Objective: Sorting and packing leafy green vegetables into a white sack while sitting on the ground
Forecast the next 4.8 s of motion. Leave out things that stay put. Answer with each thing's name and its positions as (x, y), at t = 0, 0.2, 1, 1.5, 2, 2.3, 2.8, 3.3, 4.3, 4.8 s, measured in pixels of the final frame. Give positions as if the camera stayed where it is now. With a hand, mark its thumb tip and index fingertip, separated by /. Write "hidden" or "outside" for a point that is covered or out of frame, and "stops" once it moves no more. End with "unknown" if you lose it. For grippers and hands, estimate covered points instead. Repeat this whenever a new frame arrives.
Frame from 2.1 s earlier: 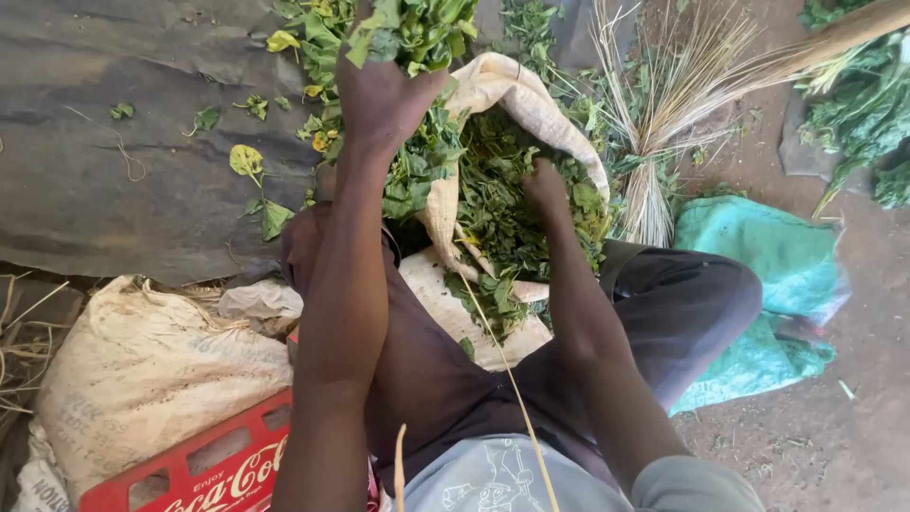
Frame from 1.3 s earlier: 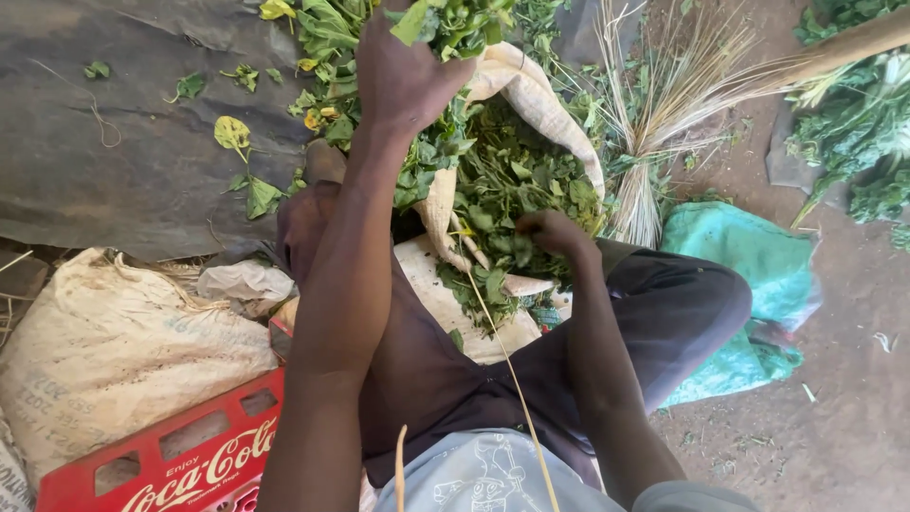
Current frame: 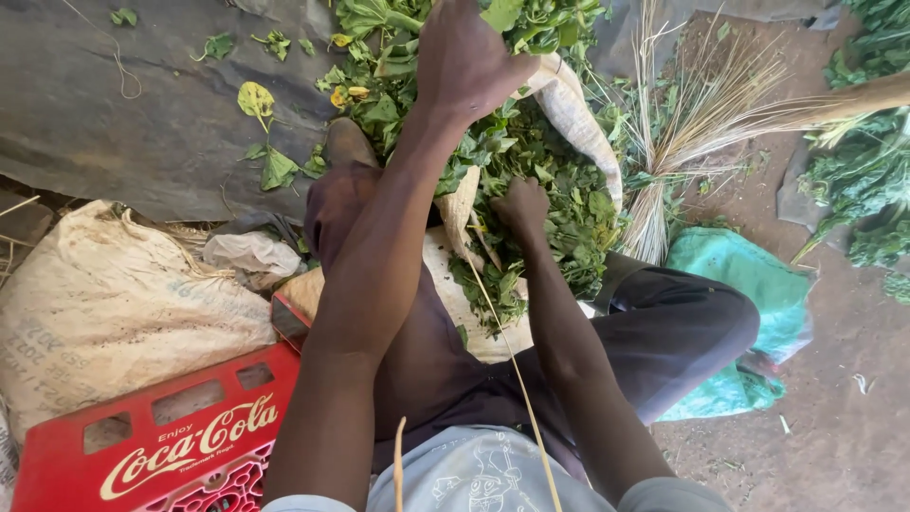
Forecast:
large bunch of leafy greens: (491, 64) (492, 61) (548, 136) (590, 150) (472, 41) outside (430, 25) (433, 45) (457, 51) (450, 67)
left hand: (510, 55)/outside (519, 47)/(520, 3) (555, 164)/(562, 113) (609, 199)/(597, 142) outside outside outside (475, 4)/(467, 5) (493, 47)/(476, 19) (489, 49)/(418, 23)
right hand: (500, 200)/(509, 201) (557, 184)/(581, 154) (772, 187)/(719, 91) (632, 178)/(691, 94) (519, 221)/(541, 212) (543, 214)/(554, 198) (492, 232)/(496, 235) (519, 185)/(523, 173) (559, 196)/(554, 192) (525, 183)/(521, 175)

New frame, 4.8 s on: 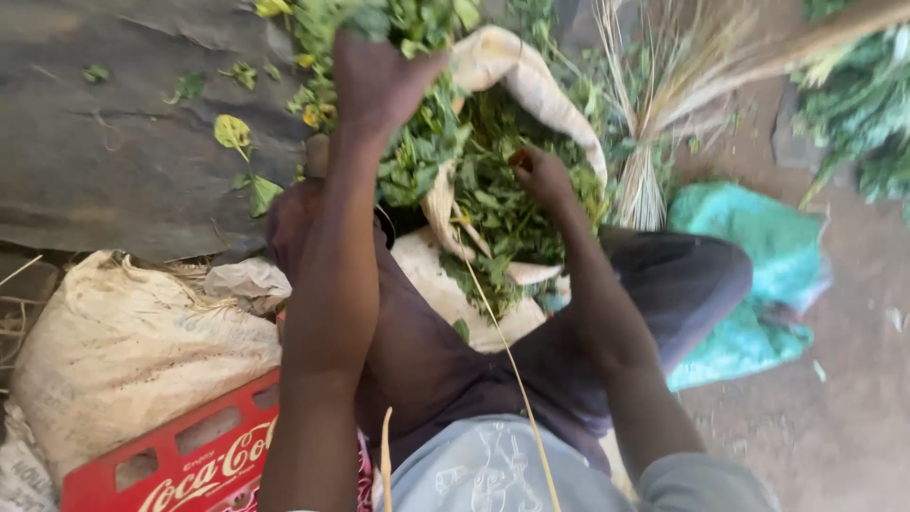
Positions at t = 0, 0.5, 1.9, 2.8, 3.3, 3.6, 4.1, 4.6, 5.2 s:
large bunch of leafy greens: (409, 78) (406, 81) (371, 25) (397, 75) (414, 60) (481, 108) (506, 121) (534, 148) (495, 115)
left hand: (440, 51)/(372, 45) (447, 49)/(403, 100) outside (427, 38)/outside (455, 40)/(358, 39) (501, 126)/(482, 57) (563, 64)/(479, 38) (600, 176)/(541, 96) (497, 84)/(521, 76)
right hand: (518, 170)/(513, 163) (584, 154)/(581, 138) (514, 189)/(524, 171) (526, 189)/(532, 190) (588, 169)/(584, 154) (606, 139)/(627, 141) (588, 156)/(599, 112) (496, 185)/(528, 124) (680, 215)/(695, 139)

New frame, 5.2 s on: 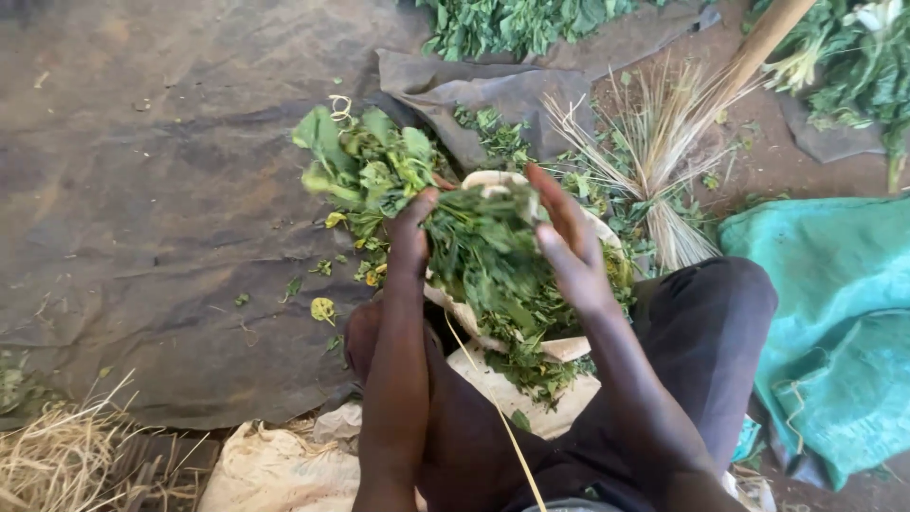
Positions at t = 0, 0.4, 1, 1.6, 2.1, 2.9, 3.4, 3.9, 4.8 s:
large bunch of leafy greens: (441, 220) (379, 208) (506, 252) (522, 274) (519, 269) (479, 235) (531, 309) (497, 249) (503, 303)
thin straw tie: (498, 412) (610, 448) hidden hidden hidden hidden (532, 260) (516, 266) (497, 274)
left hand: (431, 201)/(447, 189) (368, 193)/(380, 177) (542, 246)/(488, 226) (524, 253)/(517, 277) (518, 283)/(500, 246) (487, 240)/(459, 222) (536, 321)/(537, 282) (485, 246)/(483, 243) (497, 282)/(487, 302)
right hand: (537, 228)/(532, 175) (628, 417)/(613, 410) (527, 227)/(525, 214) (518, 256)/(512, 270) (522, 238)/(531, 283) (503, 310)/(496, 325) (516, 131)/(498, 134) (475, 237)/(471, 256) (504, 258)/(503, 276)

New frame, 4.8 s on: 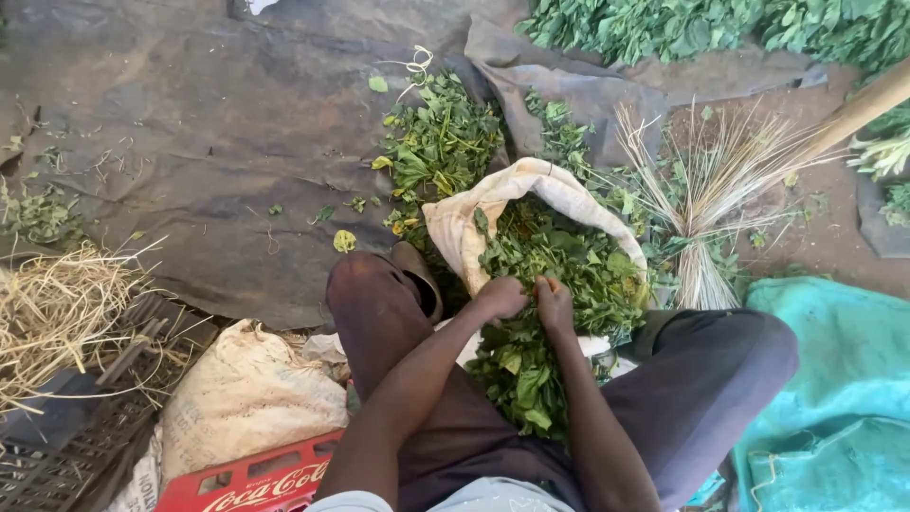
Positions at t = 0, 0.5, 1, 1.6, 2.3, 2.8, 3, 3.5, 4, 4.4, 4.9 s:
large bunch of leafy greens: (526, 320) (535, 326) (533, 320) (530, 330) (529, 327) (530, 330) (531, 327) (524, 334) stops
left hand: (526, 298)/(511, 314) (542, 301)/(539, 310) (530, 292)/(526, 300) (538, 280)/(533, 287) (525, 314)/(524, 311) (523, 307)/(524, 303) (519, 297)/(528, 296) (520, 306)/(518, 308) (507, 312)/(503, 313) (513, 294)/(521, 298) (513, 297)/(515, 304)
right hand: (540, 277)/(534, 294) (544, 282)/(538, 292) (537, 301)/(530, 290) (521, 305)/(522, 307) (530, 303)/(530, 300) (535, 309)/(535, 305) (536, 303)/(540, 299) (526, 308)/(531, 300) (537, 315)/(537, 310) (536, 311)/(536, 308) (538, 298)/(540, 298)

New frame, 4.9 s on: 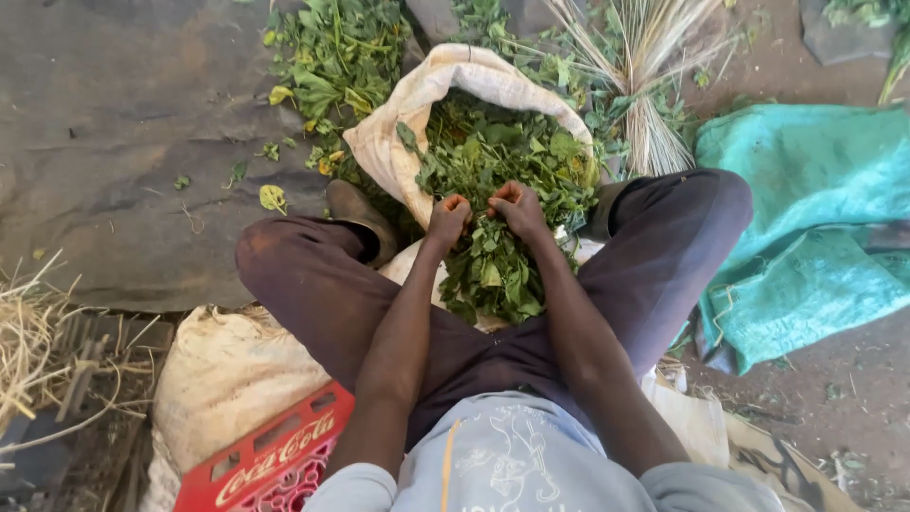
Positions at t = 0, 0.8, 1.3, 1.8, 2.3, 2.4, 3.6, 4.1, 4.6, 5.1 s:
large bunch of leafy greens: (491, 242) (487, 243) (484, 246) (488, 247) (488, 250) (487, 251) (482, 233) (513, 221) (526, 209) (516, 206)
left hand: (467, 205)/(470, 212) (474, 205)/(478, 205) (475, 221)/(475, 219) (478, 220)/(479, 217) (478, 217)/(481, 214) (477, 213)/(480, 207) (474, 212)/(452, 225) (476, 205)/(487, 191) (343, 144)/(347, 138) (349, 161)/(350, 157)
right hand: (490, 199)/(492, 199) (478, 213)/(478, 211) (475, 215)/(480, 208) (484, 219)/(488, 210) (490, 207)/(490, 204) (490, 205)/(490, 204) (484, 214)/(482, 206) (493, 206)/(494, 207) (560, 195)/(548, 177) (549, 191)/(535, 193)

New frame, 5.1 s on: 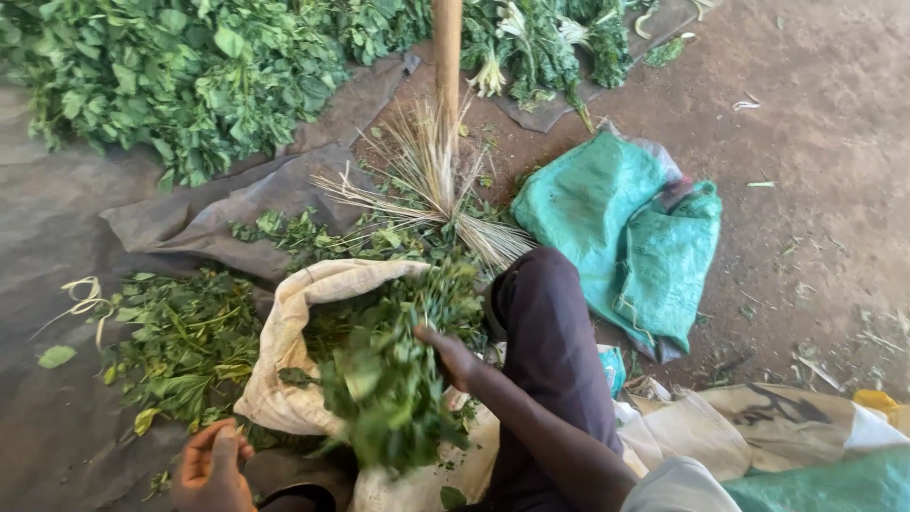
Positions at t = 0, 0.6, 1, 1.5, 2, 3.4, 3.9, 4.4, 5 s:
large bunch of leafy greens: (405, 356) (82, 113) hidden hidden hidden hidden hidden hidden hidden
small bunch of leafy greens: hidden hidden hidden (404, 337) (384, 336) (354, 367) (304, 357) (288, 364) (276, 363)
left hand: (225, 432)/(225, 427) (226, 420)/(224, 412) (188, 390)/(188, 381) (203, 368)/(200, 363) (243, 358)/(241, 353) (356, 351)/(353, 341) (245, 340)/(250, 324) (245, 338)/(245, 343) (185, 367)/(195, 336)
right hand: (420, 329)/(414, 333) (225, 115)/(208, 97) (380, 307)/(376, 304) (414, 366)/(407, 335) (409, 356)/(402, 338) (337, 340)/(337, 335) (370, 320)/(374, 317) (329, 345)/(331, 343) (355, 322)/(346, 338)

